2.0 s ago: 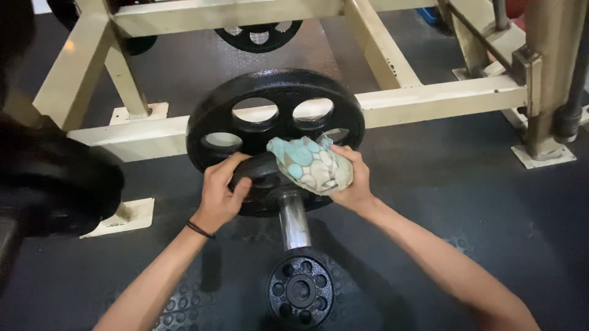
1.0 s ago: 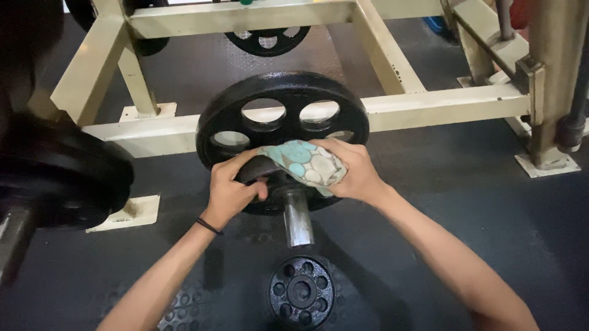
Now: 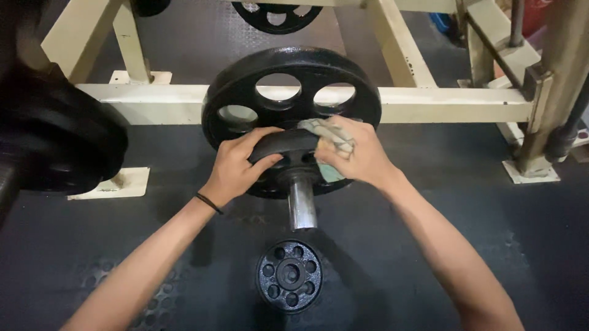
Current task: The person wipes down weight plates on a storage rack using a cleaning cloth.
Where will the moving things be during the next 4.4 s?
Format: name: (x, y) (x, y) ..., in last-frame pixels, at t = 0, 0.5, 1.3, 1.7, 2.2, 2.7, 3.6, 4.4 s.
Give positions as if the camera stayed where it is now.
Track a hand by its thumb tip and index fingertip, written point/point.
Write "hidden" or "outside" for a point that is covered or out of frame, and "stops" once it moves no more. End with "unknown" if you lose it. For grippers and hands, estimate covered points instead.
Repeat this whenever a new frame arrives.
teal patterned cleaning cloth: (331, 144) (341, 144) (309, 150) (319, 146) (317, 142) (345, 166) (309, 155) (322, 147)
left hand: (281, 158)/(278, 131) (243, 158)/(246, 146) (281, 132)/(278, 134) (280, 133)/(277, 135) (279, 135)/(277, 136) (280, 136)/(276, 133) (297, 162)/(289, 123) (297, 164)/(288, 134)
right hand: (320, 153)/(322, 133) (322, 157)/(335, 125) (307, 162)/(295, 121) (313, 168)/(296, 132) (296, 161)/(316, 123) (325, 171)/(335, 147) (311, 178)/(295, 119) (319, 162)/(317, 125)

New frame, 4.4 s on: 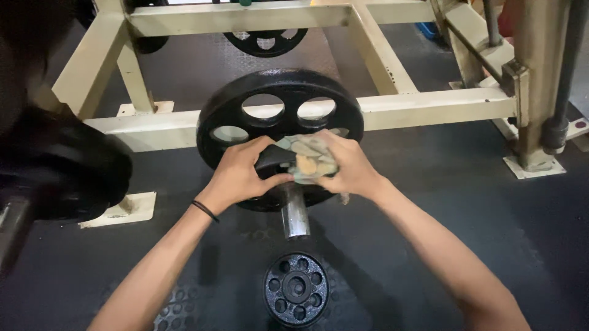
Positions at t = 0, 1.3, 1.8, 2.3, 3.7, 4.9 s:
teal patterned cleaning cloth: (311, 158) (332, 170) (344, 165) (397, 183) (403, 88) (316, 166)
left hand: (288, 176)/(277, 149) (280, 165)/(273, 143) (278, 164)/(269, 143) (275, 163)/(267, 142) (275, 168)/(269, 150) (271, 168)/(263, 151)
right hand: (309, 173)/(304, 138) (330, 148)/(334, 134) (341, 134)/(357, 138) (372, 155)/(397, 159) (399, 84)/(423, 63) (315, 182)/(299, 138)

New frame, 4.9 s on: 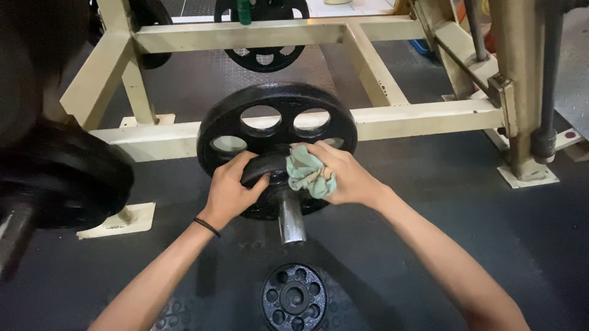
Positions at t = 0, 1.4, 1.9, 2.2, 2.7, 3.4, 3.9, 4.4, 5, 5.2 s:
teal patterned cleaning cloth: (310, 172) (307, 174) (339, 149) (326, 165) (337, 171) (320, 164) (341, 171) (283, 170) (300, 143) (300, 154)
left hand: (267, 175)/(259, 159) (265, 175)/(257, 158) (267, 176)/(258, 159) (265, 178)/(257, 160) (262, 181)/(253, 165) (265, 180)/(249, 164) (230, 185)/(233, 164) (246, 151)/(265, 154) stops
right hand: (309, 188)/(293, 146) (298, 180)/(300, 143) (324, 155)/(343, 119) (327, 198)/(307, 145) (321, 183)/(337, 160) (312, 181)/(317, 151) (327, 181)/(341, 158) (272, 187)/(270, 152) (292, 141)/(287, 138) (299, 138)/(294, 149)

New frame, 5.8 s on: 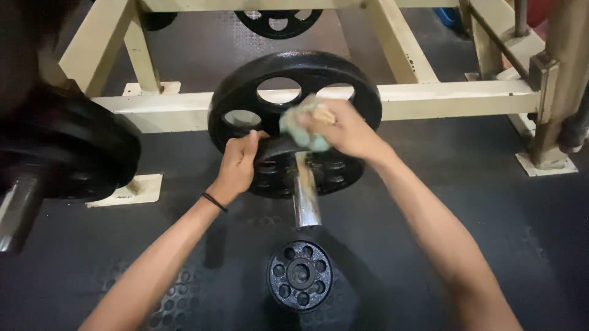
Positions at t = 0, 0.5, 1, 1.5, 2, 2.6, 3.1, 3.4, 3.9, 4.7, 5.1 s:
teal patterned cleaning cloth: (308, 126) (336, 141) (325, 142) (308, 148) (311, 147) (308, 146) (318, 146) (315, 145) (331, 142) (336, 152) (343, 152)
left hand: (256, 132)/(268, 138) (256, 130)/(266, 140) (307, 143)/(299, 133) (278, 140)/(275, 139) (274, 138)/(270, 142) (273, 138)/(269, 143) (269, 138)/(265, 145) (269, 140)/(266, 147) (264, 138)/(261, 149) (289, 159)/(281, 139) (266, 160)/(264, 145)
right hand: (305, 121)/(303, 119) (330, 175)/(330, 141) (306, 189)/(325, 130) (310, 167)/(314, 122) (306, 161)/(309, 139) (304, 161)/(303, 140) (318, 165)/(320, 123) (325, 151)/(325, 125) (342, 154)/(339, 130) (322, 165)/(327, 133) (329, 163)/(337, 134)

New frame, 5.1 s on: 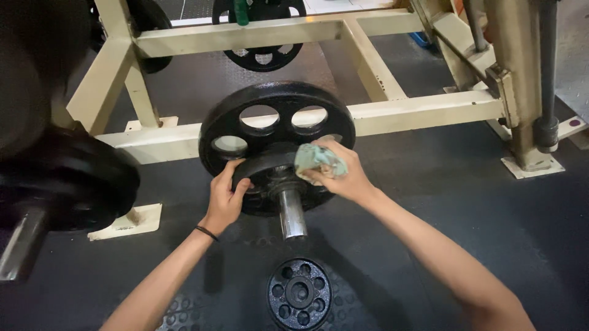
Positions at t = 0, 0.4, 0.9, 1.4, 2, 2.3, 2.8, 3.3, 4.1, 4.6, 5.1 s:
teal patterned cleaning cloth: (319, 163) (309, 163) (325, 162) (333, 165) (292, 161) (330, 167) (338, 172) (291, 164) (308, 163) (325, 167) (319, 162)
left hand: (250, 176)/(248, 163) (285, 162)/(276, 150) (260, 182)/(249, 167) (238, 178)/(236, 161) (265, 186)/(251, 167) (241, 195)/(237, 182) (237, 187)/(231, 167) (286, 167)/(271, 151) (255, 184)/(244, 165) (235, 207)/(239, 192) (273, 171)/(264, 144)
right hand: (308, 174)/(312, 146) (289, 182)/(293, 145) (306, 173)/(311, 155) (312, 177)/(323, 144) (286, 177)/(289, 144) (314, 176)/(317, 151) (327, 172)/(329, 158) (297, 179)/(292, 146) (308, 174)/(301, 140) (318, 177)/(320, 148) (304, 171)/(317, 144)

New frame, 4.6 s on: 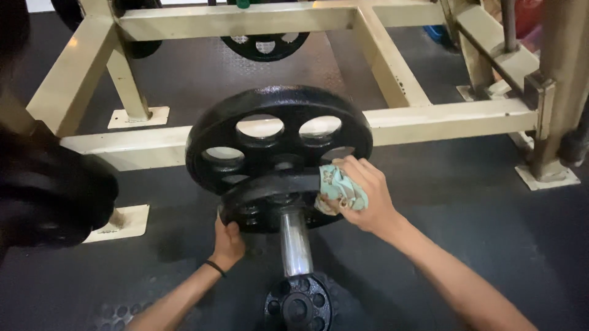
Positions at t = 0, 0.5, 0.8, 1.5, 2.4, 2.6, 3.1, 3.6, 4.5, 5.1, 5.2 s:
teal patterned cleaning cloth: (341, 189) (335, 186) (325, 185) (346, 187) (349, 186) (351, 185) (352, 185) (351, 185) (351, 181) (370, 309) outside
medium black weight plate: (283, 200) (297, 202) (296, 201) (287, 198) (295, 198) (295, 196) (291, 196) (289, 192) (293, 191) (300, 294) (298, 322)
left hand: (235, 221)/(240, 202) (283, 197)/(273, 165) (282, 196)/(271, 168) (242, 210)/(234, 192) (270, 197)/(261, 170) (269, 193)/(258, 170) (253, 195)/(243, 175) (237, 212)/(230, 191) (241, 198)/(234, 181) (254, 295)/(241, 268) (258, 312)/(248, 293)
right hand: (332, 201)/(336, 168) (317, 195)/(334, 165) (316, 197)/(324, 166) (330, 197)/(339, 168) (330, 190)/(338, 172) (330, 190)/(339, 173) (333, 189)/(338, 174) (331, 188)/(336, 173) (333, 182)/(345, 175) (353, 307)/(354, 287) outside/(352, 319)

